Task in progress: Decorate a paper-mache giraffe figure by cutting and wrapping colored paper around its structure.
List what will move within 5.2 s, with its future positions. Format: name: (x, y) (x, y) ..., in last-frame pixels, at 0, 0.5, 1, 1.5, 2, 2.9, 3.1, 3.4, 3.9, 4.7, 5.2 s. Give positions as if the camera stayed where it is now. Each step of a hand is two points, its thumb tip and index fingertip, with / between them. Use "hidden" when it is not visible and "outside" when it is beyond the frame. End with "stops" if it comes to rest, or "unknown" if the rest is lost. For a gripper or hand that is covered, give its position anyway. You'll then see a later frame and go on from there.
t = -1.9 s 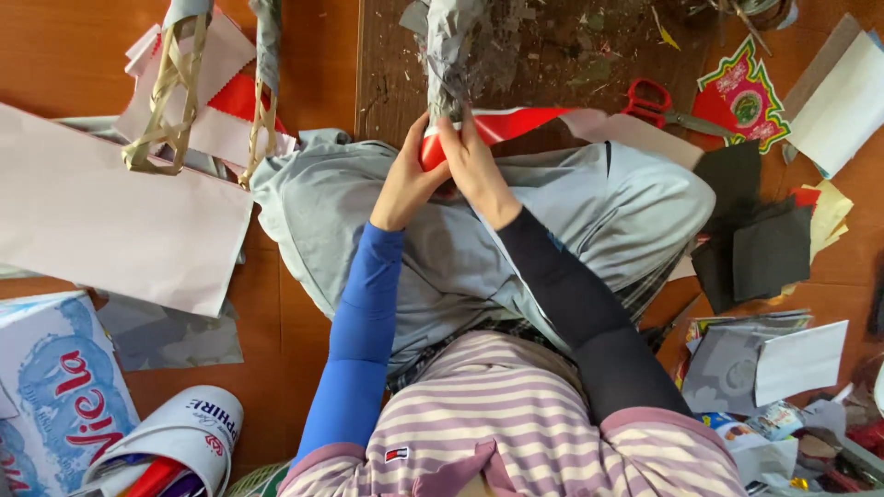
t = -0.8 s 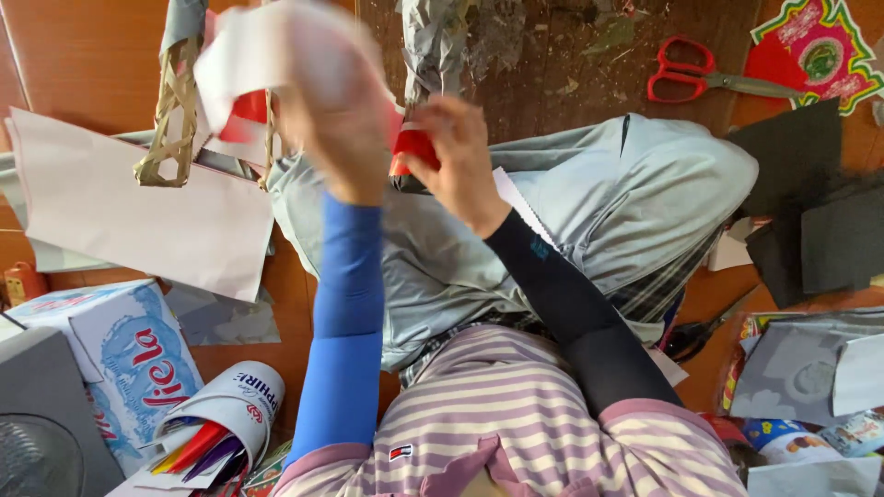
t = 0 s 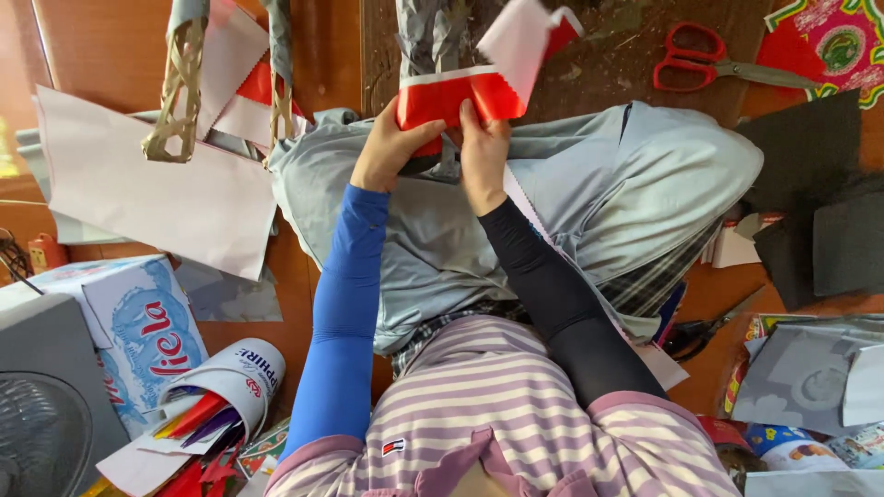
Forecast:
paper-mache giraffe figure: (428, 34) (426, 38) (482, 21) (476, 10) (451, 9) outside outside outside outside outside outside
red paper strip with white back: (477, 94) (610, 99) (520, 114) (418, 120) (501, 98) (419, 112) (418, 110) (386, 88) (433, 76) (420, 110) (410, 98)
left hand: (441, 121)/(433, 93) (439, 129)/(431, 112) (471, 134)/(456, 104) (414, 116)/(354, 71) (505, 110)/(506, 30) (442, 116)/(394, 60) (439, 122)/(382, 59) (336, 27)/outside (421, 60)/outside (436, 88)/(401, 49) (435, 94)/(377, 35)
right hand: (470, 97)/(465, 88) (708, 108)/(769, 103) (459, 91)/(450, 101) (447, 105)/(445, 86) (461, 122)/(467, 110) (414, 44)/(398, 59) (418, 40)/(402, 51) (422, 52)/(411, 50) (453, 63)/(446, 68) (401, 51)/(425, 38) (406, 16)/(402, 18)

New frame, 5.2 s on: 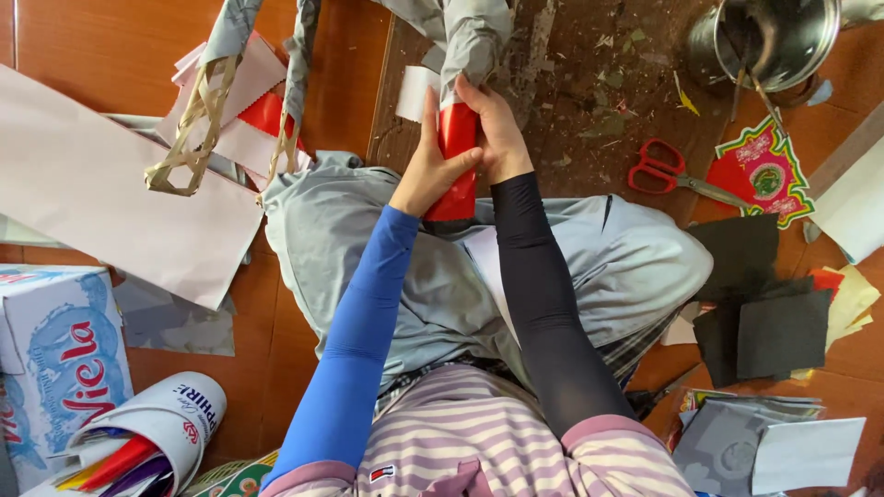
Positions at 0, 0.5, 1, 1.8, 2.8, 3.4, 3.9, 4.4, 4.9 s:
paper-mache giraffe figure: (467, 30) (453, 5) outside outside outside outside stops
red paper strip with white back: (453, 149) (450, 152) (424, 131) (428, 145) (445, 170) (449, 165) (453, 151) (450, 139) (450, 142)
wooden glue stick: (762, 94) (762, 94) outside (732, 18) (487, 105) (741, 78) (748, 66) stops
left hand: (479, 150)/(430, 89) (428, 69)/(371, 16) (425, 66)/(406, 22) (406, 59)/(403, 28) (411, 93)/(428, 68) (415, 75)/(449, 51) (422, 72)/(473, 57) (457, 119)/(437, 66) (459, 89)/(449, 43)
right hand: (464, 78)/(455, 76) (469, 66)/(445, 64) (730, 21)/(736, 19) (742, 82)/(731, 69) (539, 154)/(533, 139) (743, 152)/(741, 144) (485, 105)/(506, 99) (472, 72)/(481, 83) (477, 71)/(480, 80)

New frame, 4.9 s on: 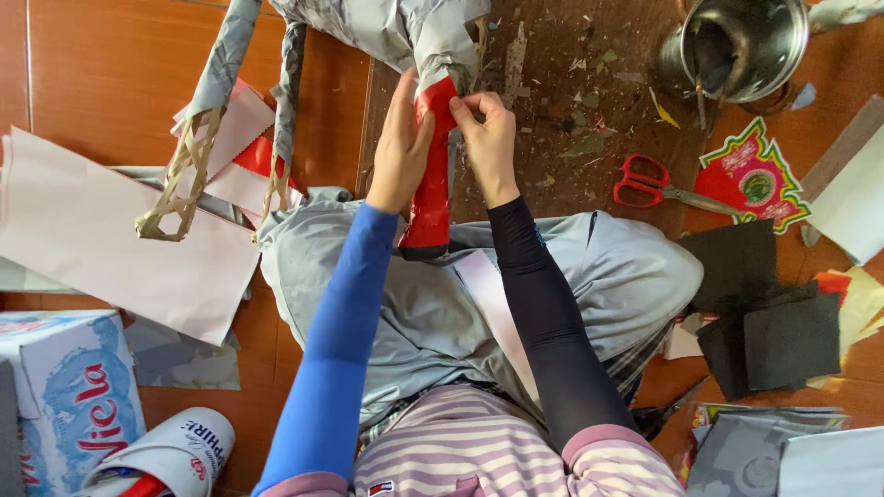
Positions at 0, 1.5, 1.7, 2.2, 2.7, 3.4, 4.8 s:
paper-mache giraffe figure: (387, 28) (406, 19) (387, 20) (348, 59) (428, 89) (592, 178) (592, 178)
red paper strip with white back: (432, 168) (444, 149) (437, 150) (442, 124) (697, 226) stops
black paper sheet: (732, 262) (732, 262) (732, 262) (732, 262) (732, 262) (691, 265) (481, 277)
left hand: (435, 119)/(424, 77) (422, 202)/(424, 173) (261, 225)/(264, 200) (185, 202)/(164, 180) (342, 272)/(320, 239) (300, 276)/(285, 268) (422, 253)/(449, 245)
right hand: (453, 101)/(458, 109) (507, 11)/outside (508, 112)/(515, 93) (451, 167)/(467, 130) (682, 247)/(683, 250) (669, 259)/(673, 260) (524, 294)/(529, 262)

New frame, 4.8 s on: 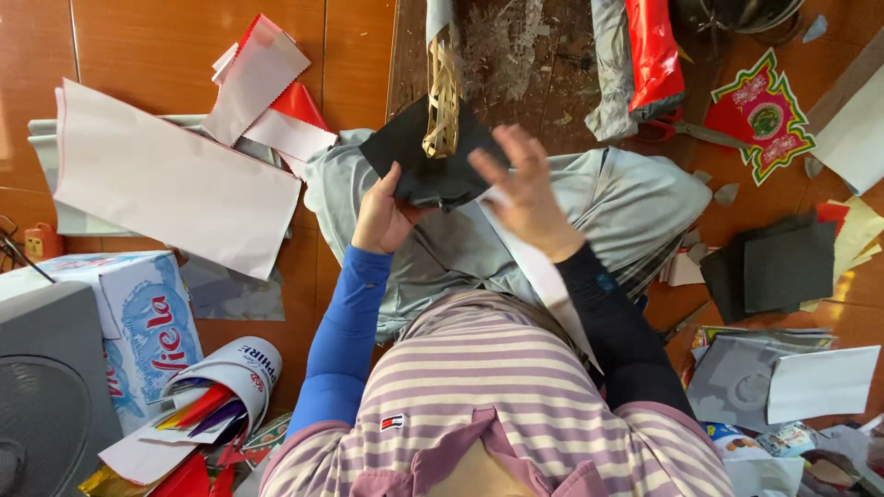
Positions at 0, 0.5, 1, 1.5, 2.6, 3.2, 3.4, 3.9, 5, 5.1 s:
black paper sheet: (431, 155) (415, 145) (433, 144) (439, 151) (428, 147) (385, 189) (389, 212) (389, 208) (404, 170) (400, 168)
red paper strip with white back: (541, 276) (541, 276) (541, 276) (541, 276) (541, 276) (483, 292) (481, 308) (647, 165) (609, 29) (602, 134)
left hand: (391, 163)/(420, 157) (431, 164)/(414, 140) (441, 123)/(417, 105) (456, 130)/(430, 88) (451, 132)/(439, 94) (402, 145)/(400, 135) (401, 166)/(402, 163) (388, 170)/(396, 172) (395, 120)/(418, 139) (384, 117)/(418, 144)
right hand: (489, 187)/(485, 144) (450, 127)/(454, 129) (447, 120)/(456, 124) (500, 136)/(488, 132) (442, 130)/(445, 123) (467, 245)/(492, 233) (473, 262)/(489, 255) (680, 43)/(679, 43) (602, 52)/(592, 6) (524, 118)/(515, 87)

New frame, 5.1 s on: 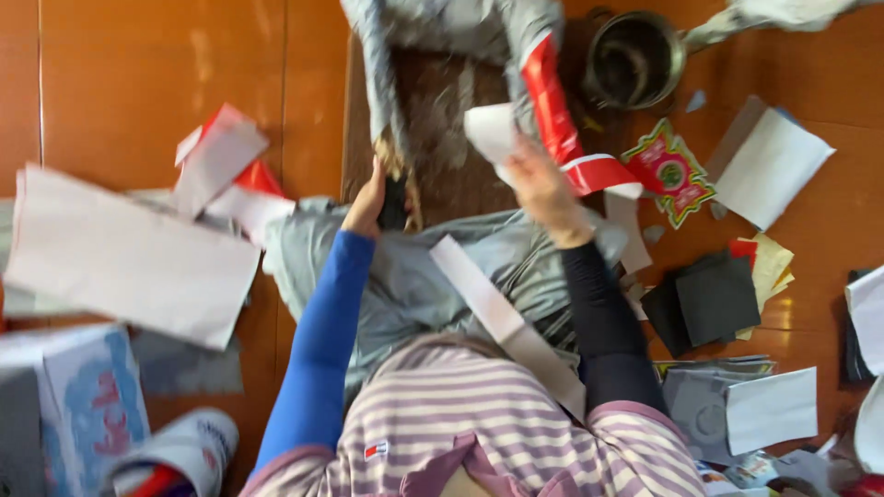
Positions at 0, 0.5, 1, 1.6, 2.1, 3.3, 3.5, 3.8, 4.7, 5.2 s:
paper-mache giraffe figure: (449, 25) (449, 25) (449, 25) (449, 25) (449, 25) (449, 25) (449, 25) (449, 25) (498, 88) (505, 82)
black paper sheet: (392, 202) (407, 216) (407, 216) (412, 220) (407, 192) (406, 234) (406, 243) (400, 245) (373, 255) (373, 255)
red paper strip with white back: (573, 168) (497, 223) (499, 212) (510, 212) (505, 215) (463, 162) (448, 165) (429, 169) (416, 170) (363, 94)
left hand: (376, 157)/(406, 182) (371, 183)/(391, 186) (386, 186)/(393, 191) (403, 189)/(396, 175) (426, 197)/(401, 174) (448, 196)/(424, 151) (432, 197)/(401, 178) (427, 206)/(405, 195) (425, 220)/(383, 177) (426, 119)/(423, 90)
right hand: (504, 160)/(496, 134) (409, 209)/(390, 181) (444, 203)/(434, 211) (439, 198)/(441, 196) (434, 197)/(430, 192) (438, 199)/(437, 192) (441, 194)/(436, 190) (468, 192)/(457, 194) (404, 177)/(396, 175) (403, 198)/(425, 169)

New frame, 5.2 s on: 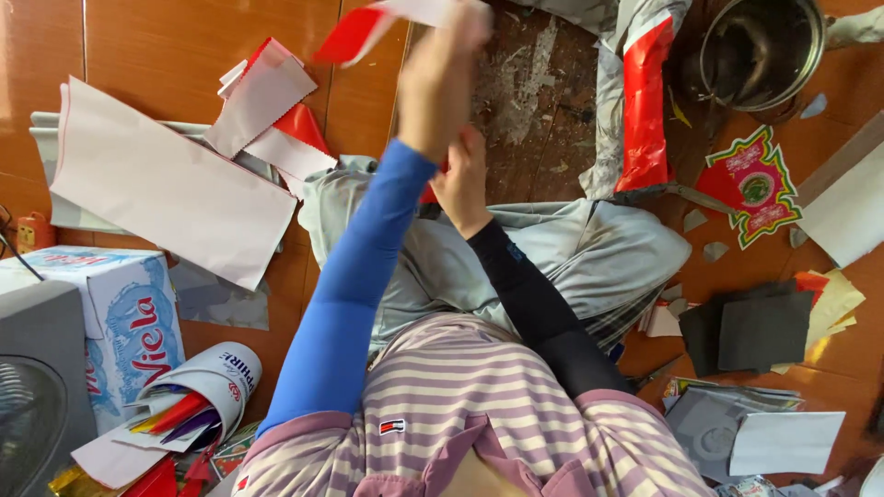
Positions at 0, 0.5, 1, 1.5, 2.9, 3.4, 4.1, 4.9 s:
paper-mache giraffe figure: (566, 11) (553, 2) outside outside outside (551, 17) outside outside
red paper strip with white back: (394, 21) (458, 126) (479, 125) (419, 135) (409, 146) (412, 181) (425, 142) (404, 168)
left hand: (463, 58)/(463, 20) (447, 132)/(417, 107) (440, 149)/(405, 101) (444, 154)/(383, 97) (443, 147)/(402, 85) (447, 75)/outside (438, 115)/(414, 83) (428, 59)/outside
right hand: (430, 151)/(457, 119) (455, 128)/(446, 124) (450, 137)/(449, 137) (430, 95)/(412, 103) (416, 87)/(404, 85) (420, 116)/(436, 101) (446, 93)/(430, 104) (417, 80)/(419, 77)

